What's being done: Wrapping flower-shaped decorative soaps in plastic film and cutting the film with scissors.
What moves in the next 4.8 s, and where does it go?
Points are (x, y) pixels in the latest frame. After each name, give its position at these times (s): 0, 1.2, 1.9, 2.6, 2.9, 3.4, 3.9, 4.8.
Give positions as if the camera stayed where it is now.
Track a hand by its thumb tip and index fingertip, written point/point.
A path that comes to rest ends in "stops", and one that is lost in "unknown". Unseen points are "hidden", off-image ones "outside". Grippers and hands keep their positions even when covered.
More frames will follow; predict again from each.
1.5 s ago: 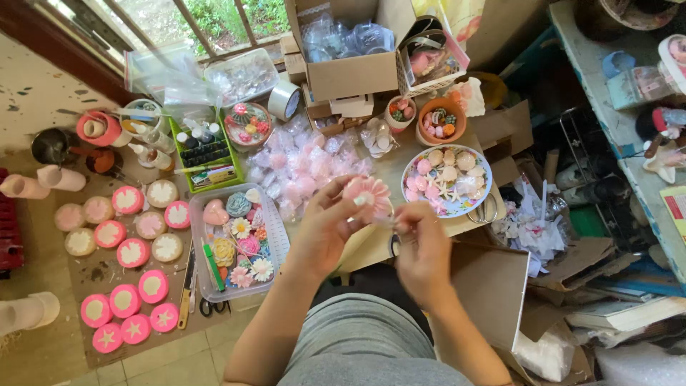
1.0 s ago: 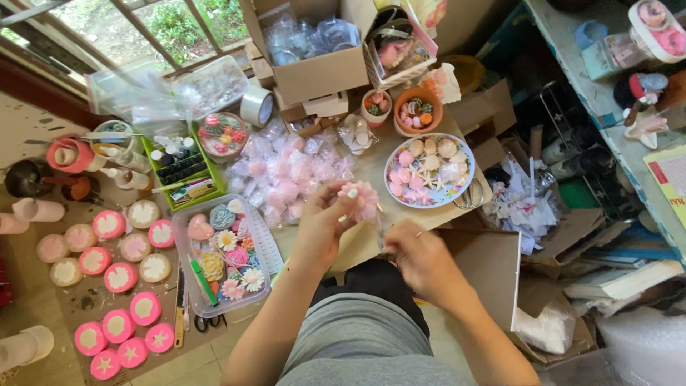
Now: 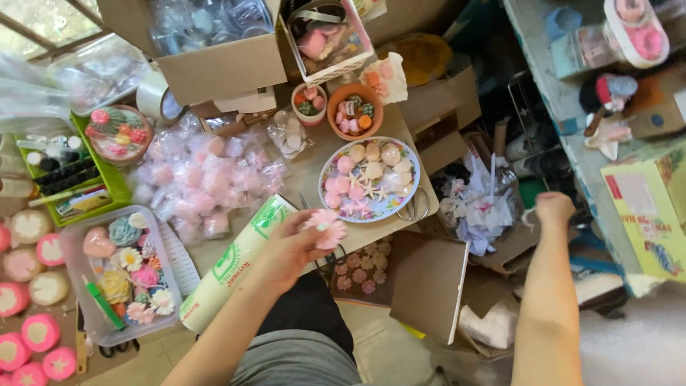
pink flower-shaped soap: (326, 228) (168, 303) (159, 311) (153, 280) (150, 281) (150, 274) (145, 275) (145, 271)
roll of plastic film with green print: (237, 264) (237, 264) (231, 250) (248, 252) (231, 256) (231, 257) (223, 258) (220, 255)
left hand: (320, 227)/(321, 211) (157, 302)/(168, 295) (150, 308)/(163, 299) (146, 276)/(159, 268) (140, 277)/(153, 265) (142, 271)/(153, 261) (136, 273)/(150, 261) (135, 269)/(149, 257)
right hand: (540, 193)/(543, 195) (290, 254)/(301, 241) (280, 207)/(281, 206) (302, 263)/(304, 253) (275, 258)/(286, 238) (196, 248)/(198, 245) (195, 245)/(198, 243) (183, 247)/(190, 246)

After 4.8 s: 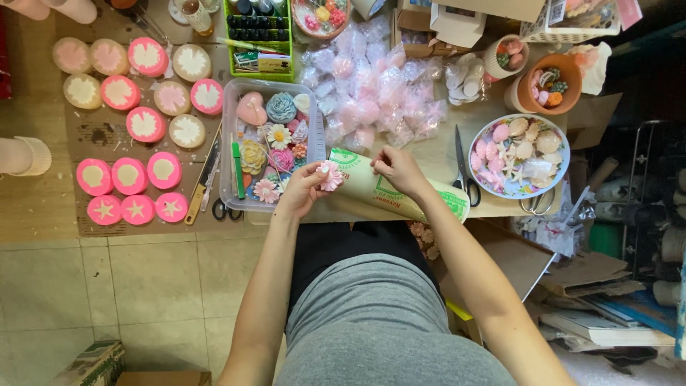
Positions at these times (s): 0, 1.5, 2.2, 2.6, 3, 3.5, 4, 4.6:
pink flower-shaped soap: (329, 176) (325, 175) (324, 178) (320, 169) (366, 170) stops
left hand: (325, 171)/(333, 165) (318, 170)/(326, 166) (318, 173)/(327, 168) (322, 164)/(323, 159) (348, 140)/(370, 160) (340, 137)/(373, 161) (362, 182)/(362, 152) (365, 181)/(365, 166)
right hand: (374, 167)/(375, 169) (357, 171)/(363, 167) (367, 201)/(368, 199) (370, 206)/(371, 203) (374, 185)/(378, 183) (371, 143)/(374, 143) (369, 149)/(370, 149) (385, 146)/(381, 154)

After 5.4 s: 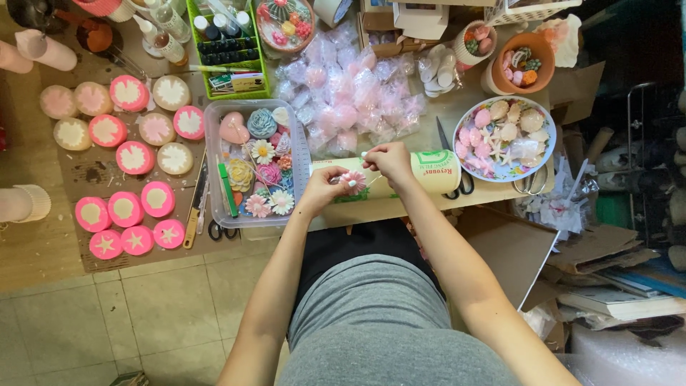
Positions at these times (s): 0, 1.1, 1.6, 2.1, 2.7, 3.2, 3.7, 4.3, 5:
pink flower-shaped soap: (353, 182) (356, 180) (354, 173) (352, 172) (353, 172) (350, 167) (344, 157) (345, 153) (343, 150)
large black-handled scissors: (452, 163) (452, 163) (452, 163) (457, 241) (396, 213) (422, 190) (418, 172) (385, 177) (388, 194)
left hand: (350, 185)/(352, 176) (353, 187)/(359, 172) (355, 175)/(358, 168) (353, 170)/(356, 166) (354, 169)/(359, 168) (353, 167)/(356, 165) (345, 153)/(350, 154) (349, 149)/(352, 148) (347, 145)/(351, 146)
right hand: (365, 155)/(365, 156) (357, 148)/(355, 161) (474, 188)/(478, 182) (457, 262)/(457, 256) (411, 220)/(393, 241) (436, 209)/(446, 188) (432, 187)/(435, 165) (391, 192)/(397, 169) (390, 208)/(399, 193)

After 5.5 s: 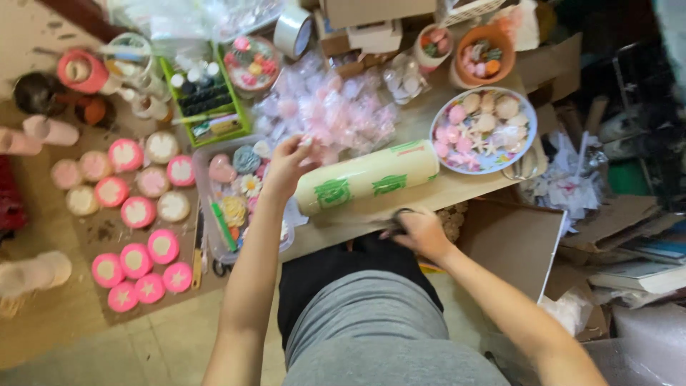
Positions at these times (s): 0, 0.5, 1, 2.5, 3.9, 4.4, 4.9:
pink flower-shaped soap: (311, 149) (347, 176) (359, 171) (361, 246) (370, 219) (374, 218) (377, 223)
large black-handled scissors: (388, 223) (440, 201) stops
left hand: (309, 141)/(314, 141) (335, 164)/(345, 160) (344, 164)/(352, 157) (351, 229)/(373, 232) (361, 222)/(370, 210) (371, 226)/(365, 182) (379, 229)/(387, 208)
right hand: (395, 237)/(403, 225) (436, 215)/(449, 213) (391, 201)/(380, 182) (385, 237)/(403, 237) (391, 183)/(392, 187) (387, 203)/(376, 200) (384, 213)/(368, 220)

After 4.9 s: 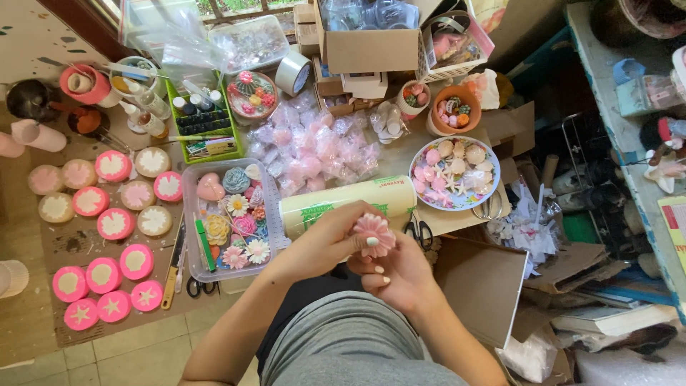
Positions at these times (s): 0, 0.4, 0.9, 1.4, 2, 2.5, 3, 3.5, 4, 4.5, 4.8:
pink flower-shaped soap: (373, 235) (375, 238) (383, 214) (375, 218) (377, 227) (373, 225) (379, 231) (404, 259) (422, 227) (450, 277) (476, 315)
left hand: (375, 238)/(382, 221) (374, 246)/(369, 233) (376, 229)/(375, 209) (364, 226)/(368, 208) (372, 243)/(374, 216) (367, 236)/(371, 214) (374, 237)/(377, 217) (405, 266)/(425, 250) (409, 217)/(421, 218) (441, 272)/(448, 264) (471, 309)/(482, 300)
right hand: (379, 227)/(364, 234) (387, 239)/(388, 220) (400, 226)/(399, 214) (404, 232)/(415, 201) (403, 204)/(407, 205) (377, 190)/(372, 196) (378, 212)/(369, 214) (397, 245)/(383, 243) (434, 254)/(459, 209) (472, 307)/(493, 276) (514, 345)/(529, 333)

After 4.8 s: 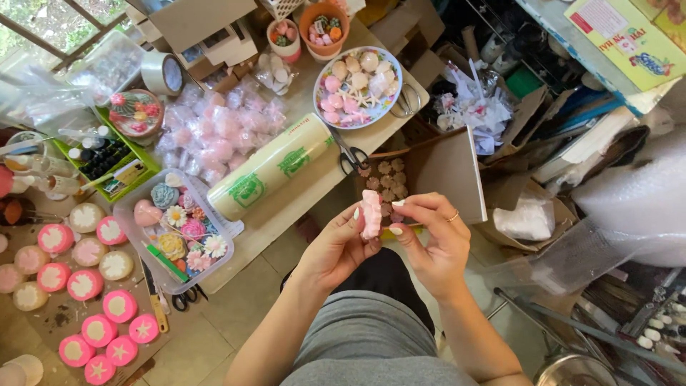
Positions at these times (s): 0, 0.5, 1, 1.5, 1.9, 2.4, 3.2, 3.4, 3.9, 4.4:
pink flower-shaped soap: (370, 214) (395, 249) (402, 251) (404, 249) (409, 245) (402, 215) (360, 261) (359, 253) (377, 244) hidden
left hand: (357, 210)/(376, 200) (383, 246)/(408, 237) (392, 251)/(411, 236) (398, 249)/(417, 238) (396, 249)/(414, 232) (396, 219)/(389, 206) (358, 264)/(354, 258) (356, 258)/(354, 252) (331, 281)/(327, 274) (342, 243)/(291, 214)
right hand: (391, 224)/(398, 205) (417, 248)/(424, 250) (431, 273)/(439, 275) (432, 280)/(441, 285) (425, 270)/(431, 276) (406, 257)/(416, 233) (360, 271)/(362, 247) (361, 260)/(362, 237) (371, 240)/(384, 235) (384, 238)/(391, 234)

